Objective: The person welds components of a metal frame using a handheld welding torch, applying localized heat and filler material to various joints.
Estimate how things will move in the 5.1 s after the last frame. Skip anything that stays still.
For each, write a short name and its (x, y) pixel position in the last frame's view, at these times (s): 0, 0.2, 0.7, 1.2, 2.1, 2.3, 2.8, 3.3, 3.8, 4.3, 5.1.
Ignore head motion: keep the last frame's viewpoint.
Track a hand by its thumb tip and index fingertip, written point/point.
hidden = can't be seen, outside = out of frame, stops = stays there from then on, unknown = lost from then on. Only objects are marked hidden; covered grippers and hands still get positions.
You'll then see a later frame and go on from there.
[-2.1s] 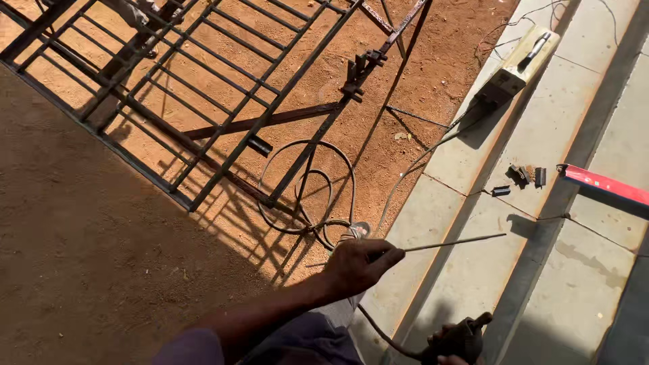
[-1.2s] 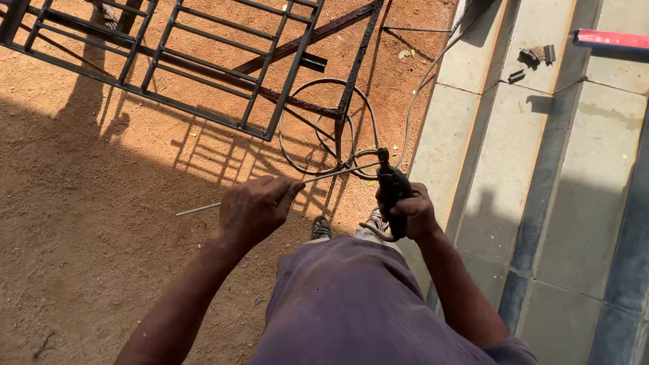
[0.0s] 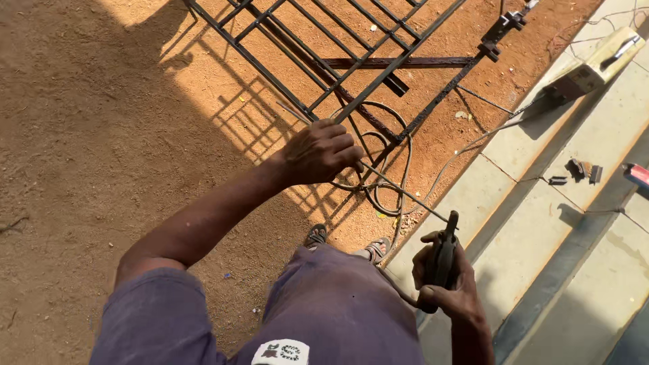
black electrode holder with cable: (441, 264) (449, 271) (443, 269) (564, 232) (590, 102) outside outside (352, 7) (329, 76) (331, 83) (345, 111)
thin welding electrode rod: (363, 162) (364, 161) (363, 147) hidden hidden hidden outside (259, 68) (285, 118) (287, 125) (295, 155)
left hand: (365, 166)/(352, 159) (354, 146)/(344, 141) (346, 125)/(345, 122) (411, 256)/(427, 189) (508, 185)/(497, 122) (548, 147)/(526, 66) outside (364, 35)/(361, 25) (346, 85)/(349, 79) (349, 91)/(349, 89) (363, 120)/(363, 116)
right hand: (420, 288)/(426, 236) (418, 304)/(436, 246) (400, 293)/(430, 248) (625, 254)/(555, 217) (552, 84)/(585, 13) (544, 11)/outside outside (355, 37)/outside (350, 87)/(305, 74) (355, 94)/(309, 81) (370, 116)/(325, 114)

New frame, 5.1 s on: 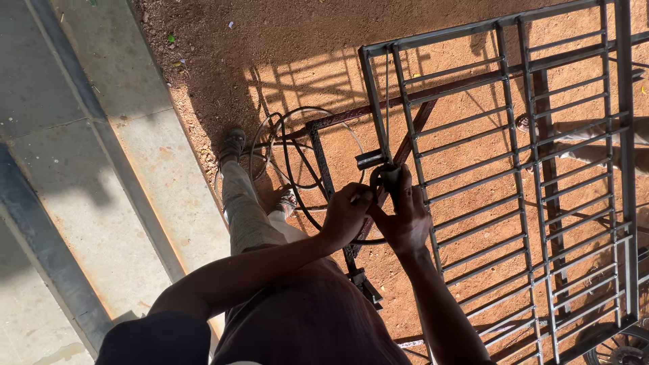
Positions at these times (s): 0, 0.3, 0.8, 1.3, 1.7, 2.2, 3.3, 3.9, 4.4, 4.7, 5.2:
black electrode holder with cable: (390, 182) (425, 178) (395, 178) (403, 183) (403, 180) (403, 180) (406, 182) (408, 186) stops
thin welding electrode rod: (387, 103) (408, 97) (395, 97) (401, 106) (399, 104) (401, 103) (412, 107) (414, 113) stops
left hand: (370, 193)/(372, 193) (395, 189)/(395, 188) (374, 188)/(377, 190) (380, 188)/(382, 190) (379, 186)/(382, 189) (383, 187)/(386, 188) (389, 189)/(392, 194) (390, 193)/(395, 199) stops
right hand: (369, 202)/(407, 167) (391, 182)/(424, 159) (373, 194)/(411, 159) (376, 191)/(420, 165) (377, 191)/(420, 164) (376, 189)/(422, 164) (383, 191)/(423, 163) (387, 196)/(425, 169) (386, 195)/(422, 168) (385, 194)/(425, 168) (385, 201)/(423, 172)

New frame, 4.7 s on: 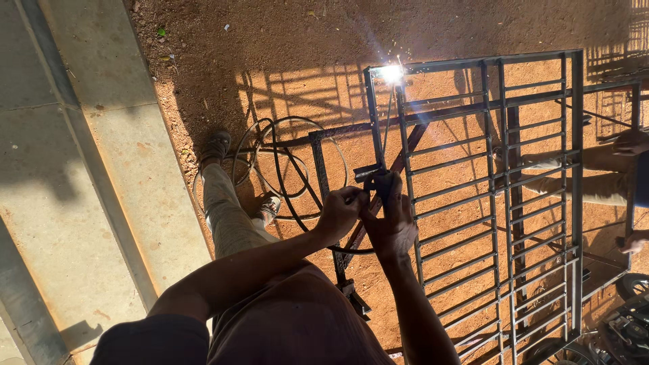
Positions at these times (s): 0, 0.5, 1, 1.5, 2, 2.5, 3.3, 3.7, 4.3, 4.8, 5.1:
black electrode holder with cable: (382, 188) (381, 189) (414, 208) (426, 261) (425, 272) (395, 299) (382, 352) (358, 357) (358, 352) stops
thin welding electrode rod: (388, 120) (386, 123) (426, 123) (445, 178) (460, 191) (447, 231) (444, 307) (415, 325) stops
left hand: (365, 196)/(368, 200) (364, 197)/(367, 202) (388, 209)/(386, 208) (400, 262)/(396, 258) (408, 269)/(403, 265) (389, 291)/(376, 285) (375, 335)/(366, 331) (345, 341)/(334, 340) (347, 337)/(336, 339) stops
right hand: (363, 197)/(401, 173) (362, 203)/(398, 176) (380, 208)/(431, 191) (391, 253)/(450, 240) (391, 260)/(445, 263) (362, 281)/(413, 303) (356, 326)/(402, 357) (335, 339)/outside (331, 335)/(382, 362) (332, 337)/(383, 364) (336, 339)/(387, 362)

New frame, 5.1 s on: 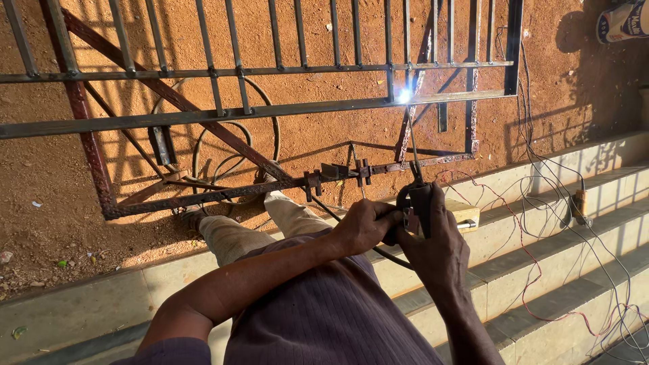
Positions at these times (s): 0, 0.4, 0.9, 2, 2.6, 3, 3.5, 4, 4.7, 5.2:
black electrode holder with cable: (420, 205) (417, 202) (417, 201) (423, 201) (418, 199) (418, 197) (418, 195) (419, 197) (386, 207) (317, 230)
thin welding electrode rod: (412, 132) (409, 130) (404, 136) (405, 135) (400, 135) (398, 134) (397, 134) (397, 135) (359, 124) (299, 147)
left hand: (400, 216)/(402, 220) (398, 215)/(401, 221) (398, 213)/(402, 220) (401, 211)/(405, 218) (399, 210)/(403, 217) (399, 209)/(404, 216) (399, 209)/(403, 218) (399, 209)/(404, 219) (363, 222)/(366, 219) (297, 237)/(297, 239)
right hand: (396, 230)/(440, 183) (395, 226)/(435, 181) (394, 227)/(434, 178) (397, 226)/(439, 177) (395, 224)/(432, 175) (395, 222)/(431, 173) (398, 225)/(432, 173) (397, 224)/(433, 173) (363, 234)/(399, 184) (292, 251)/(330, 203)

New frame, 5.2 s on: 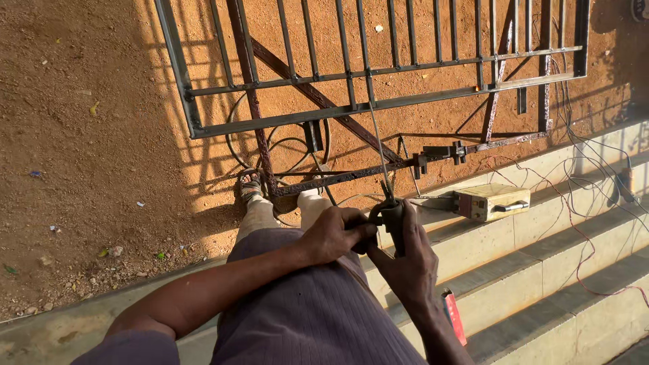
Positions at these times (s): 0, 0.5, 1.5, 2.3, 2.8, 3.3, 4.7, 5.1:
black electrode holder with cable: (393, 223) (385, 216) (381, 211) (381, 203) (383, 199) (379, 203) (366, 204) (365, 202)
thin welding electrode rod: (378, 145) (376, 146) (370, 141) (363, 139) (362, 137) (357, 130) (345, 140) (343, 142)
left hand: (373, 229)/(371, 231) (369, 220)/(367, 227) (365, 219)/(367, 225) (365, 213)/(367, 218) (368, 210)/(370, 215) (362, 216)/(364, 220) (351, 215)/(356, 220) (351, 215)/(356, 219)
right hand: (369, 242)/(410, 199) (363, 237)/(403, 195) (360, 236)/(396, 190) (356, 233)/(392, 180) (356, 230)/(392, 176) (355, 231)/(390, 180) (346, 235)/(374, 182) (346, 234)/(371, 180)

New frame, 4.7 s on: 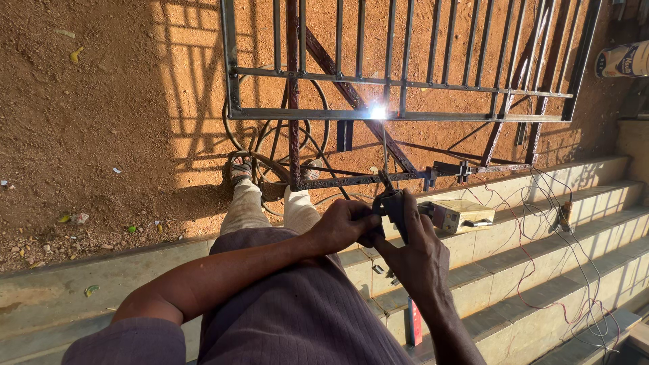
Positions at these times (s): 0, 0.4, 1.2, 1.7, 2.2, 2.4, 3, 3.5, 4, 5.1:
black electrode holder with cable: (394, 210) (394, 208) (400, 207) (409, 236) (404, 233) (396, 226) (391, 214) (384, 208) (373, 214) (367, 217)
thin welding electrode rod: (384, 145) (383, 147) (389, 147) (406, 156) (391, 156) (381, 154) (381, 151) (376, 148) (377, 152) (382, 157)
left hand: (377, 219)/(378, 224) (377, 219)/(377, 223) (384, 217)/(384, 223) (390, 242)/(386, 237) (393, 242)/(385, 238) (384, 234)/(376, 234) (379, 221)/(369, 224) (374, 217)/(361, 221) (362, 220)/(352, 224) (351, 219)/(342, 221)
right hand: (372, 239)/(410, 190) (374, 238)/(409, 189) (377, 238)/(414, 189) (376, 242)/(418, 213) (377, 244)/(412, 211) (372, 240)/(409, 206) (369, 228)/(405, 194) (362, 226)/(398, 191) (352, 226)/(392, 199) (346, 226)/(388, 207)

